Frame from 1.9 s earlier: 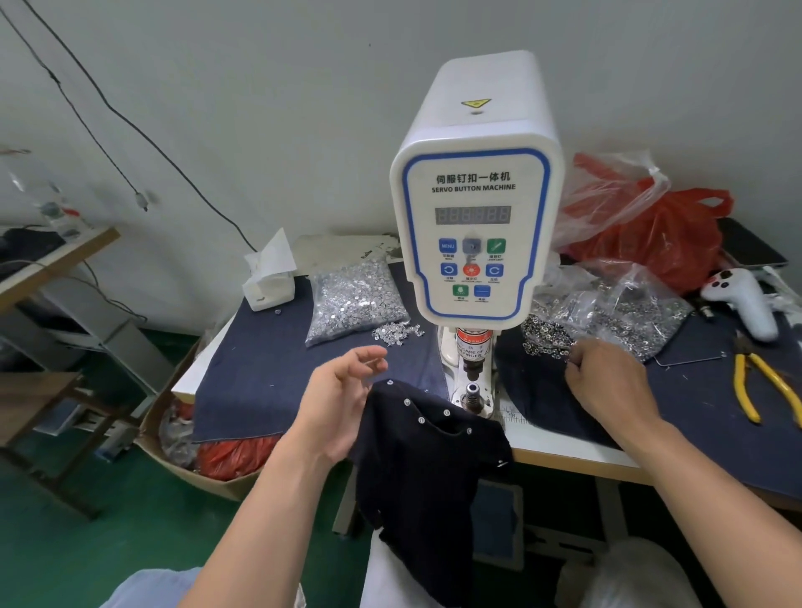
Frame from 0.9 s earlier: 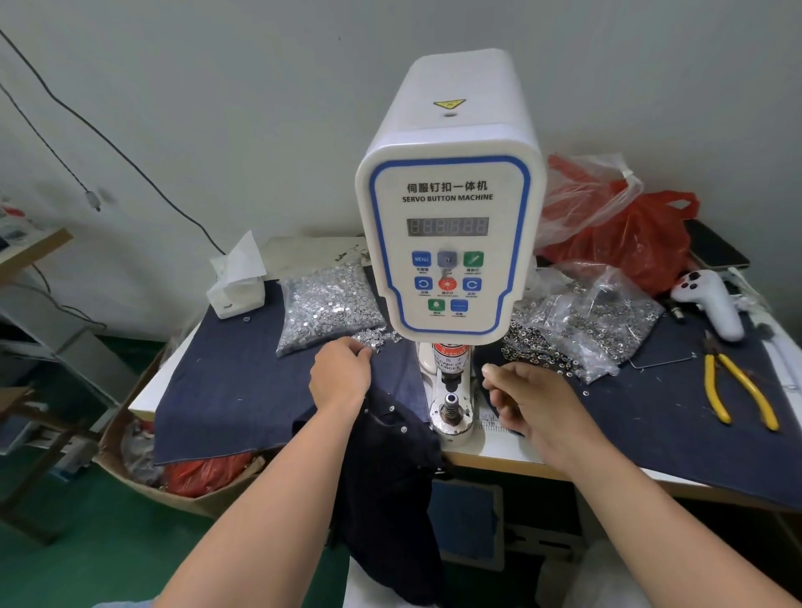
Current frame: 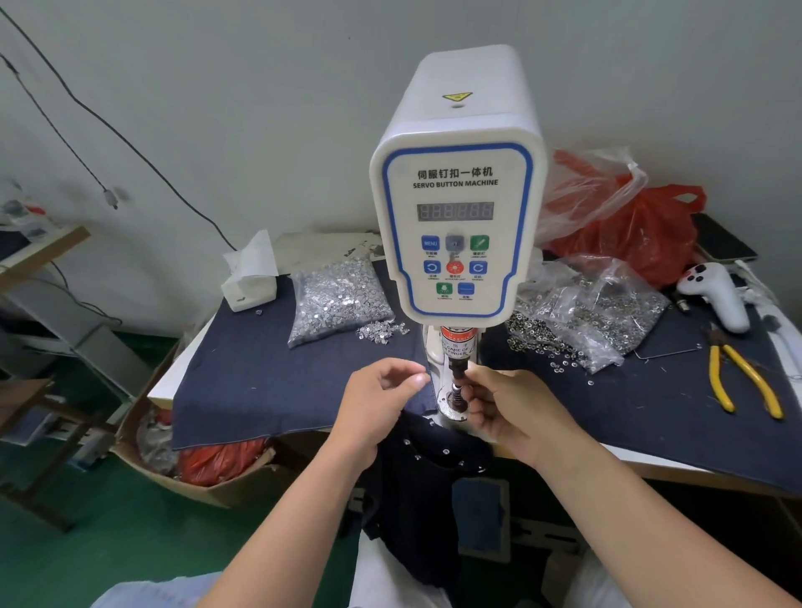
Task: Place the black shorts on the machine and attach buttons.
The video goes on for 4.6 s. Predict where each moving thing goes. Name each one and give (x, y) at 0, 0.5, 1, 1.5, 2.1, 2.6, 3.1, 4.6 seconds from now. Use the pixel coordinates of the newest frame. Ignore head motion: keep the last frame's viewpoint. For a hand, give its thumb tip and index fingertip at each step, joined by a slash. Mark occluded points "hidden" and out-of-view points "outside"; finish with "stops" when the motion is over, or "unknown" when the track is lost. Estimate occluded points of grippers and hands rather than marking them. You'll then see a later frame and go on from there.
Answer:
black shorts with metal studs: (420, 495) (441, 502) (448, 507) (448, 508) (438, 506) (444, 527) (460, 514) (470, 485)
left hand: (424, 376)/(424, 373) (452, 375)/(454, 375) (459, 381)/(459, 379) (461, 380)/(457, 377) (401, 372)/(410, 372) (451, 450)/(457, 427) (423, 401)/(426, 417) (424, 376)/(428, 397)
right hand: (459, 369)/(452, 384) (485, 366)/(469, 381) (512, 371)/(498, 388) (503, 381)/(490, 395) (467, 468)/(460, 441) (474, 461)/(486, 454) (494, 442)/(478, 422) (481, 381)/(481, 400)

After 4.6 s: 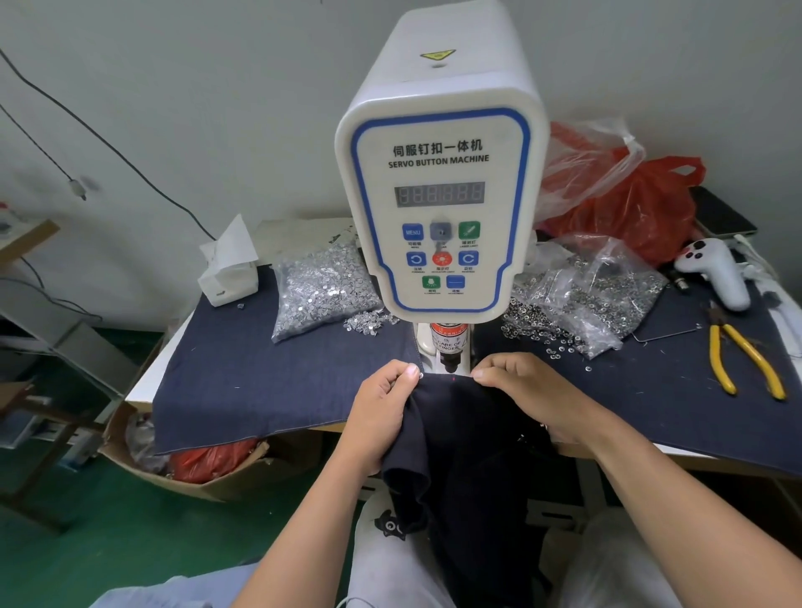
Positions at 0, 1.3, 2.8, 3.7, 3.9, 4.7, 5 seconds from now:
black shorts with metal studs: (466, 483) (466, 486) (472, 528) (527, 557) (466, 545) (479, 539) (477, 534)
left hand: (415, 369)/(420, 391) (413, 370)/(419, 391) (430, 424)/(434, 431) (441, 424)/(447, 448) (405, 387)/(421, 403) (416, 393)/(436, 379) (442, 449)/(449, 458)
right hand: (475, 373)/(476, 393) (486, 371)/(469, 382) (459, 431)/(453, 414) (465, 449)/(467, 440) (505, 453)/(509, 438) (459, 494)/(459, 474) (487, 461)/(503, 461)

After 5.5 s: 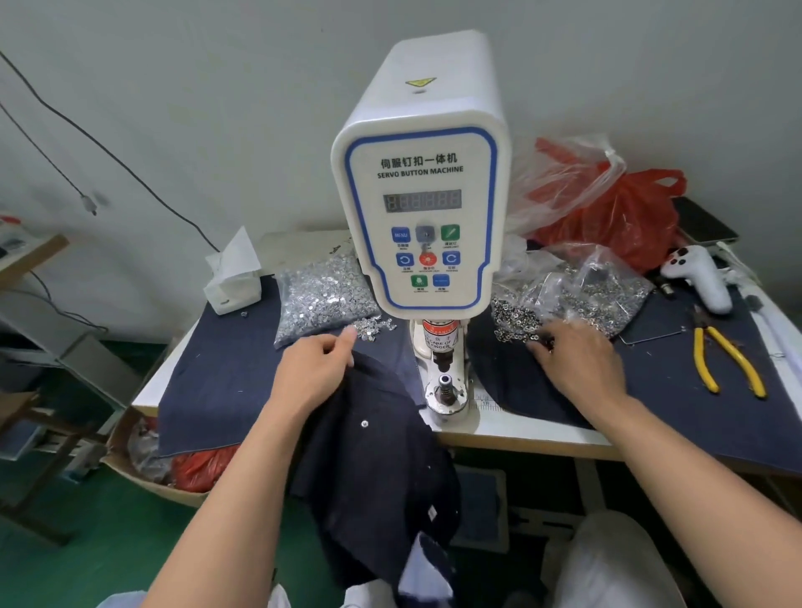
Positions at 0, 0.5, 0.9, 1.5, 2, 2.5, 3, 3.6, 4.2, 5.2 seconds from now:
black shorts with metal studs: (376, 476) (382, 454) (383, 453) (384, 455) (388, 464) (403, 494) (424, 502) (439, 506) (448, 509) (499, 508)
left hand: (349, 326)/(345, 369) (368, 329)/(356, 344) (363, 327)/(363, 330) (363, 330)/(364, 332) (371, 345)/(374, 349) (390, 368)/(391, 359) (407, 372)/(413, 370) (442, 373)/(443, 371) (432, 364)/(436, 363) (422, 415)/(423, 422)
right hand: (530, 344)/(541, 340) (553, 337)/(550, 329) (549, 334)/(548, 332) (553, 336)/(550, 330) (485, 346)/(493, 356) (444, 374)/(444, 380) (447, 368)/(445, 376) (513, 371)/(495, 380) (509, 374)/(492, 383) (481, 439)/(501, 443)

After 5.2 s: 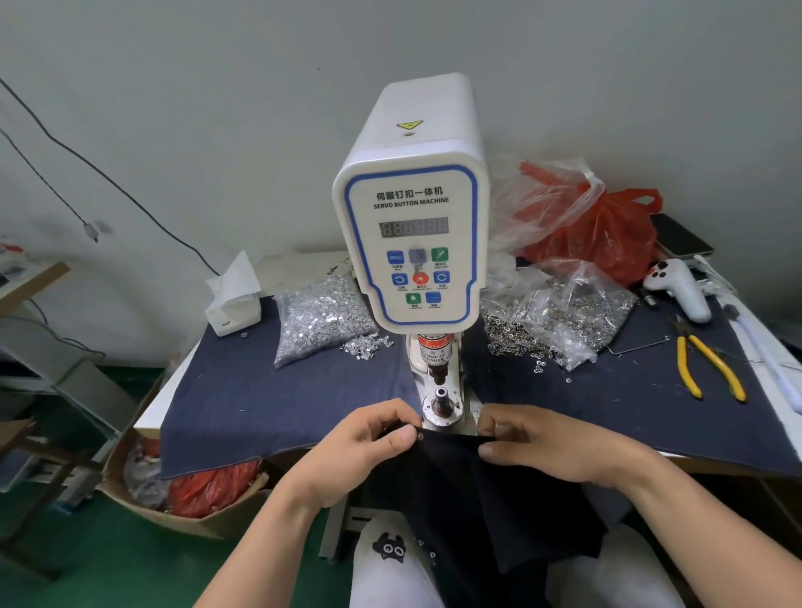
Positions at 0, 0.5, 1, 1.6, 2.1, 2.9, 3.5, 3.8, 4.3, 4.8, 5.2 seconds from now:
black shorts with metal studs: (495, 514) (493, 481) (493, 479) (495, 483) (495, 484) (493, 483) (490, 483) (483, 517) (500, 527) (484, 501) (446, 491)
left hand: (419, 427)/(421, 434) (423, 393)/(424, 405) (409, 390)/(416, 408) (432, 408)/(419, 407) (415, 391)/(416, 407) (416, 394)/(416, 410) (412, 394)/(412, 410) (406, 428)/(420, 431) (418, 437)/(418, 451) (409, 414)/(404, 434) (371, 383)/(363, 409)
right hand: (477, 448)/(495, 451) (468, 393)/(474, 400) (465, 392)/(468, 401) (467, 386)/(465, 393) (469, 391)/(473, 397) (471, 394)/(474, 400) (468, 396)/(470, 403) (465, 430)/(471, 431) (452, 455)/(460, 447) (468, 424)/(463, 415) (535, 354)/(549, 353)

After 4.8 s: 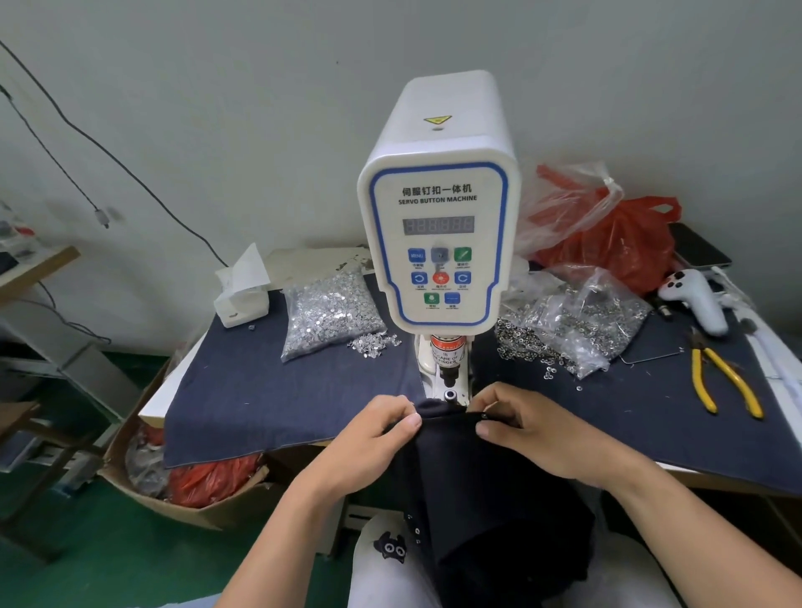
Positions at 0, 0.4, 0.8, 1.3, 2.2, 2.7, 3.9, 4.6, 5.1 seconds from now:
black shorts with metal studs: (491, 508) (452, 495) (404, 483) (409, 481) (415, 515) (442, 524) (471, 530) (481, 521) (484, 498)
left hand: (417, 416)/(411, 435) (378, 382)/(370, 408) (354, 346)/(358, 349) (359, 348)/(361, 349) (399, 383)/(406, 381) (443, 384)/(446, 383) (396, 384)/(408, 393) (455, 457)/(438, 451) (425, 399)/(420, 414)
right hand: (477, 429)/(472, 419) (546, 360)/(560, 360) (559, 354)/(561, 373) (486, 365)/(494, 380) (454, 381)/(450, 392) (484, 385)/(465, 395) (467, 478)/(467, 447) (492, 442)/(492, 433) (475, 402)/(478, 413)

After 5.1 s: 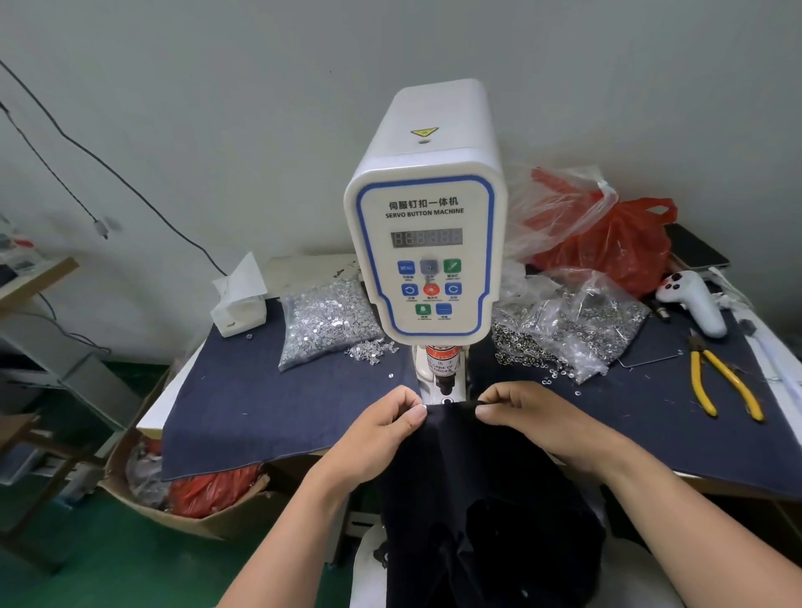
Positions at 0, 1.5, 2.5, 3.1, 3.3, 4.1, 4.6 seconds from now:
black shorts with metal studs: (482, 508) (487, 508) (474, 521) (384, 487) (385, 490) (380, 492) (405, 534)
left hand: (422, 407)/(417, 423) (418, 401)/(417, 421) (390, 400)/(401, 422) (383, 348)/(374, 348) (385, 363)/(379, 361) (366, 359)/(367, 354) (404, 396)/(407, 394)
right hand: (473, 411)/(476, 421) (479, 400)/(478, 415) (474, 427)/(463, 416) (553, 363)/(546, 368) (541, 361)/(543, 367) (547, 357)/(539, 355) (448, 391)/(460, 397)

